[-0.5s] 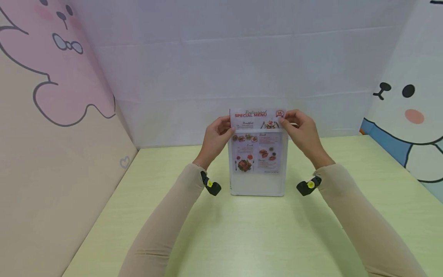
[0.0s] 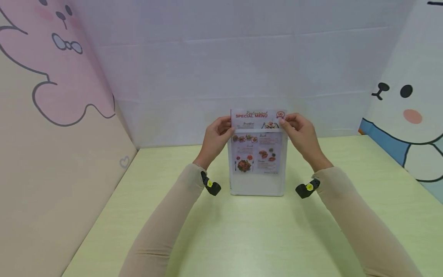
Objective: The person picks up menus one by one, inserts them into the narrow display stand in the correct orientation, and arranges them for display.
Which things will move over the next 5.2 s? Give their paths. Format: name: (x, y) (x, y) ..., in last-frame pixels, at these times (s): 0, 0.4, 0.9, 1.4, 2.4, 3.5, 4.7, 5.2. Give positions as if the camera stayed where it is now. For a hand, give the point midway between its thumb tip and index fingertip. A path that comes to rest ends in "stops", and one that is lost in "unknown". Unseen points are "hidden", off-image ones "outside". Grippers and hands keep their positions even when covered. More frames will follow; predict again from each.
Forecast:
printed special menu sheet: (258, 142) (257, 144) (257, 146) (257, 147) (256, 148) (257, 150) stops

